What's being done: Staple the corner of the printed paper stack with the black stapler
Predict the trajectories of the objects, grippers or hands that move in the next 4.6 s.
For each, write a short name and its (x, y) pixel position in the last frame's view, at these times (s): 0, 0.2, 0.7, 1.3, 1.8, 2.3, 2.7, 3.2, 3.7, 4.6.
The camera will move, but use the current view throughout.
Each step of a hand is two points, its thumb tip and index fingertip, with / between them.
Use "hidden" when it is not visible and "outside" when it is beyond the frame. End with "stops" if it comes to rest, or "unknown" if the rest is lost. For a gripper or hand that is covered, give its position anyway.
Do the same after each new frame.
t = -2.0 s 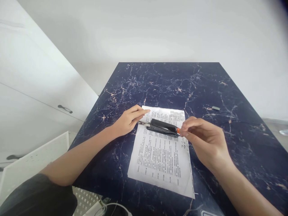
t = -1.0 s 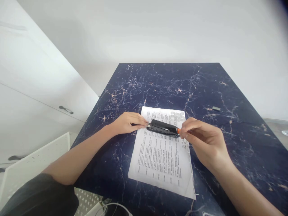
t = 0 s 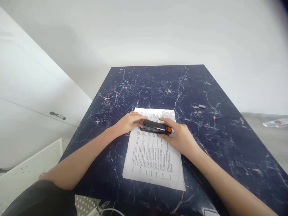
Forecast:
black stapler: (156, 128) (157, 129) (156, 129) (186, 133) (208, 135) (208, 135) (208, 135) (208, 135) (208, 135) (159, 129)
printed paper stack: (154, 147) (154, 147) (154, 146) (187, 153) (212, 159) (212, 159) (212, 159) (212, 159) (212, 159) (164, 153)
left hand: (143, 123)/(148, 121) (144, 123)/(149, 122) (135, 108)/(136, 112) (135, 109)/(136, 112) (136, 109)/(135, 114) (98, 99)/(93, 103) (99, 99)/(94, 103) (98, 99)/(95, 104) (99, 101)/(96, 103) (57, 102)/(63, 110)
right hand: (163, 134)/(159, 120) (163, 134)/(158, 120) (159, 135)/(155, 121) (190, 141)/(185, 130) (227, 133)/(217, 122) (221, 110)/(233, 119) (219, 108)/(229, 116) (220, 108)/(231, 117) (219, 110)/(227, 119) (150, 140)/(144, 130)

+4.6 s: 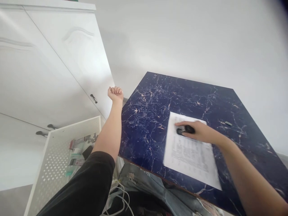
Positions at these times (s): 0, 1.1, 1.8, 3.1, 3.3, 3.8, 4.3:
black stapler: (187, 130) (150, 119) (150, 119) (157, 124) (172, 130) (214, 121) (212, 128)
printed paper stack: (190, 149) (145, 132) (145, 132) (155, 138) (172, 146) (170, 146) (175, 143)
small strip of staples: (228, 124) hidden (171, 102) (148, 97) stops
left hand: (110, 87)/(112, 94) (114, 84)/(114, 92) (115, 85)/(115, 92) (135, 82)/(130, 90) (161, 91)/(154, 99) (180, 120)/(180, 118) (180, 116)/(181, 115)
right hand: (182, 134)/(176, 126) (247, 122)/(241, 122) (172, 102)/(171, 103) (161, 131)/(160, 123) (177, 137)/(174, 129) (214, 125)/(216, 123) (213, 131)/(211, 128)

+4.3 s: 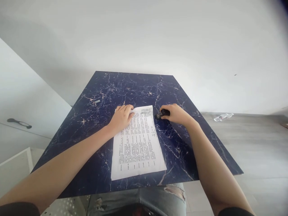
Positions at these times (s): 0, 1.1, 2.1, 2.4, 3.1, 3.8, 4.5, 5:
black stapler: (163, 114) (158, 114) (156, 114) (156, 114) (155, 114) (155, 113) (169, 109) (165, 101)
printed paper stack: (137, 142) (137, 142) (137, 141) (136, 141) (137, 141) (137, 142) (138, 143) (142, 133)
left hand: (133, 113)/(134, 111) (133, 113)/(134, 111) (133, 114)/(134, 112) (133, 114)/(134, 111) (132, 114)/(134, 111) (132, 114)/(134, 111) (135, 116)/(135, 118) (139, 125)/(140, 114)
right hand: (163, 117)/(161, 114) (156, 106)/(162, 114) (155, 106)/(158, 114) (155, 106)/(158, 114) (154, 108)/(157, 115) (155, 107)/(155, 115) (168, 113)/(171, 109) (163, 106)/(166, 103)

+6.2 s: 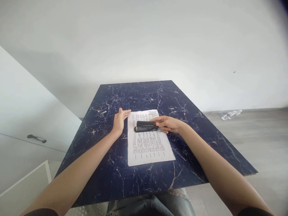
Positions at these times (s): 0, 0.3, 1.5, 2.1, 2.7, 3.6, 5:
black stapler: (146, 127) (146, 126) (152, 113) (146, 123) stops
small strip of staples: (104, 112) (104, 112) (104, 112) (104, 112) hidden hidden (170, 105)
left hand: (120, 107)/(131, 111) (118, 107)/(131, 112) (126, 108)/(128, 107) (141, 126)/(140, 125) (117, 111)/(119, 110) (121, 112)/(123, 111) (133, 124)/(135, 122)
right hand: (155, 125)/(149, 123) (151, 122)/(148, 119) (152, 116)/(152, 113) (143, 128)/(141, 117) (163, 109)/(162, 108) unknown

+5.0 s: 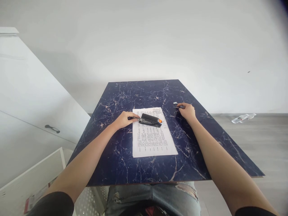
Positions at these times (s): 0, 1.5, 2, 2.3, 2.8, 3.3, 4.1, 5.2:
black stapler: (150, 121) (149, 121) (148, 121) (157, 121) (179, 123) (179, 122) (179, 123) (124, 130)
printed paper stack: (152, 132) (152, 132) (152, 134) (159, 135) (180, 136) (179, 135) (180, 135) (120, 144)
left hand: (138, 120)/(140, 118) (140, 120)/(143, 119) (128, 109)/(128, 105) (126, 109)/(121, 105) (125, 109)/(120, 105) (125, 109)/(121, 105) (101, 108)/(94, 111) (101, 108)/(95, 110)
right hand: (180, 109)/(177, 106) (153, 125)/(150, 123) (152, 126)/(149, 120) (162, 126)/(161, 122) (187, 127)/(179, 121) (189, 106)/(192, 111) (183, 128)/(172, 120) (168, 98)/(168, 96)

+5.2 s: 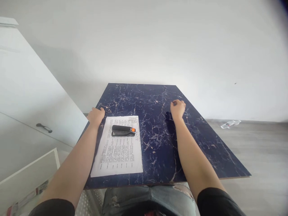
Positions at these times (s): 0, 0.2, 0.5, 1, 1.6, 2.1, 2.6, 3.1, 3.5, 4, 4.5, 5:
black stapler: (123, 131) (123, 131) (123, 131) (123, 131) (120, 130) (120, 130) (139, 129) (146, 127) (171, 116) (169, 120) (166, 121) (164, 120)
printed paper stack: (120, 146) (120, 146) (120, 146) (120, 146) (120, 146) (120, 145) (140, 143) (150, 141) (147, 141) (148, 143) stops
small strip of staples: (173, 107) (172, 107) (141, 108) (117, 109) stops
left hand: (102, 108)/(95, 110) (102, 108)/(95, 110) (101, 108)/(95, 110) (101, 108)/(95, 110) (102, 108)/(95, 111) (102, 108)/(95, 110) (102, 108)/(95, 110) (130, 109)/(130, 107) (139, 117)/(139, 116) (141, 116)/(139, 116) stops
right hand: (168, 101)/(168, 100) (170, 106)/(169, 105) (142, 108)/(140, 107) (117, 111)/(116, 111) (115, 136)/(117, 133) (116, 135)/(120, 132) (136, 134)/(137, 132) (145, 131)/(146, 127) (167, 117)/(170, 115) (166, 120)/(164, 118) (167, 110)/(167, 118) (165, 110)/(165, 118)

